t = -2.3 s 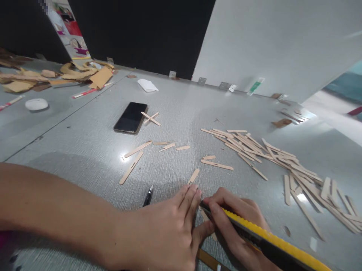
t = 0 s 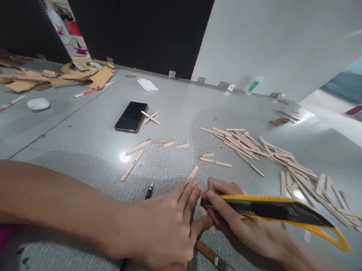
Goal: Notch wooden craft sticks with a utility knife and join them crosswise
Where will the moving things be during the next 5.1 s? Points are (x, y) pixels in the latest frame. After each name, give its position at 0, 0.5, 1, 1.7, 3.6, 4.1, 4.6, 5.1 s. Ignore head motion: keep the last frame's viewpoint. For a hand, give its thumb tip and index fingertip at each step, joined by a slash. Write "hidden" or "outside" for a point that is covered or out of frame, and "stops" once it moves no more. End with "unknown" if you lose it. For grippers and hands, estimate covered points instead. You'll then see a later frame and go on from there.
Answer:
yellow and black utility knife: (271, 211) (275, 223) (271, 212) (270, 208) (268, 205) (279, 212) (269, 217) (265, 221)
wooden craft stick: (205, 215) (205, 215) (205, 215) (205, 215) (205, 215) (193, 205) (194, 208) (193, 213)
left hand: (195, 257)/(209, 211) (197, 255)/(210, 211) (195, 258)/(209, 210) (194, 256)/(210, 211) (193, 241)/(208, 211) (201, 231)/(205, 187) (198, 235)/(208, 193) (197, 240)/(212, 202)
right hand: (206, 198)/(212, 212) (206, 189)/(216, 212) (207, 190)/(215, 208) (206, 192)/(212, 212) (208, 190)/(207, 200) (227, 190)/(215, 192) (213, 198)/(206, 204) (220, 203)/(210, 213)

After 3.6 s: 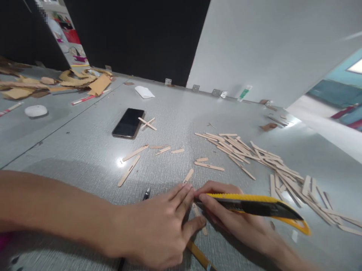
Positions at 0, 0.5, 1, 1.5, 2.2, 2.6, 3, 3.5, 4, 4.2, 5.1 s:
yellow and black utility knife: (255, 206) (265, 212) (255, 217) (253, 222) (251, 235) (255, 216) (257, 227) (254, 238) (267, 216) (268, 214) (263, 217)
wooden craft stick: (199, 215) (188, 209) (189, 212) (188, 217) (187, 216) (188, 216) (188, 215) (189, 216) (190, 197) (193, 192) (195, 207)
notched wooden craft stick: (187, 178) (193, 179) (193, 179) (193, 181) (193, 181) (193, 181) (193, 181) (193, 181) (197, 175) (192, 177) (192, 177)
left hand: (188, 244)/(202, 214) (195, 234)/(200, 191) (192, 238)/(202, 196) (191, 242)/(206, 205) (193, 242)/(205, 208) (194, 241)/(203, 211) (194, 244)/(204, 212) (192, 238)/(203, 205) (191, 225)/(200, 213) (191, 223)/(204, 199) (193, 226)/(196, 212)
right hand: (202, 193)/(200, 203) (218, 193)/(208, 196) (206, 201)/(200, 207) (212, 206)/(203, 216) (206, 213)/(198, 218) (204, 203)/(199, 213) (205, 206)/(194, 212) (217, 218)/(204, 216) (219, 182)/(214, 187) (218, 181)/(213, 182) (216, 182)/(209, 190)

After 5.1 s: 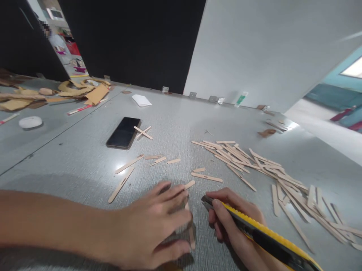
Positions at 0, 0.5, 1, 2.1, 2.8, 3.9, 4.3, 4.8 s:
yellow and black utility knife: (263, 237) (256, 245) (246, 253) (241, 254) (249, 251) (251, 255) (256, 251) (256, 252)
wooden craft stick: (190, 224) (194, 225) (195, 233) stops
left hand: (187, 247)/(191, 230) outside/(211, 245) (190, 268)/(208, 233) (188, 264)/(208, 231) (188, 263)/(209, 229) (187, 264)/(207, 228) stops
right hand: (211, 196)/(205, 204) (207, 209)/(206, 225) (204, 217)/(203, 233) (202, 219)/(201, 233) (202, 211)/(207, 235) (201, 210)/(208, 237) (203, 210)/(207, 232) (203, 210)/(211, 241)

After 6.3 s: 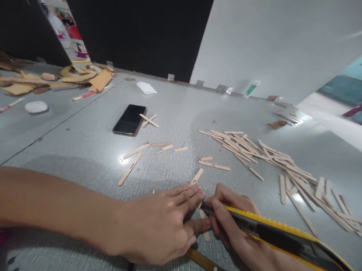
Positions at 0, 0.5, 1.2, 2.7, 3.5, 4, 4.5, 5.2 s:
yellow and black utility knife: (271, 233) (265, 237) (267, 238) (276, 223) (276, 216) (281, 195) (254, 205) (214, 209)
wooden craft stick: (203, 215) (202, 215) (202, 214) (202, 215) (195, 206) (197, 206) (196, 209) (195, 212)
notched wooden craft stick: (196, 178) (196, 178) (196, 178) (196, 178) (198, 179) (200, 185) stops
left hand: (196, 241)/(214, 214) (194, 242)/(213, 214) (196, 242)/(214, 214) (195, 242)/(211, 216) (201, 245)/(201, 184) (200, 247)/(204, 188) (201, 242)/(208, 196) (201, 241)/(207, 201)
right hand: (210, 198)/(217, 222) (211, 197)/(218, 222) (210, 197)/(221, 223) (207, 193)/(218, 217) (235, 185)/(239, 171) (271, 171)/(262, 157) (239, 212)/(229, 199) (231, 220)/(197, 200)

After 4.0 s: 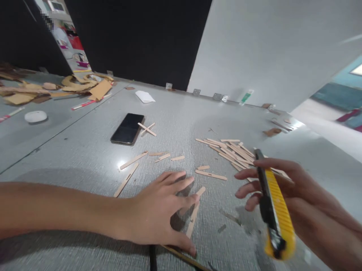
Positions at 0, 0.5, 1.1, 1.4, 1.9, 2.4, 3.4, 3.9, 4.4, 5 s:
yellow and black utility knife: (274, 207) (248, 217) (210, 222) (210, 222) (209, 220) (206, 220) (200, 218) (200, 217) (199, 215) (199, 213)
left hand: (196, 263)/(200, 198) (197, 258)/(204, 208) (197, 257)/(203, 213) (199, 260)/(204, 209) (196, 262)/(204, 209) (199, 265)/(202, 220) (195, 262)/(195, 220) (196, 262)/(198, 219) (197, 262)/(201, 218) (196, 262)/(188, 222)
right hand: (263, 183)/(254, 168) (234, 225)/(225, 211) (227, 234)/(192, 212) (227, 232)/(191, 216) (230, 231)/(194, 218) unknown

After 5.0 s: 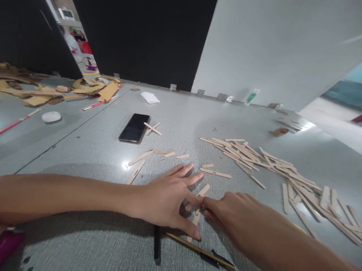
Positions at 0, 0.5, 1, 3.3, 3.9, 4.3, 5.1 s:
yellow and black utility knife: (204, 210) (203, 207) (208, 207) (291, 215) (210, 207) (277, 213) (263, 201)
left hand: (202, 254)/(194, 218) (202, 252)/(198, 217) (203, 254)/(193, 217) (202, 251)/(195, 216) (204, 250)/(197, 217) (204, 253)/(187, 221) (201, 248)/(204, 210)
right hand: (219, 215)/(206, 217) (211, 210)/(205, 220) (204, 209)/(199, 218) (218, 211)/(205, 216) (204, 207)/(204, 227) (211, 212)/(199, 211) (212, 205)/(216, 211)

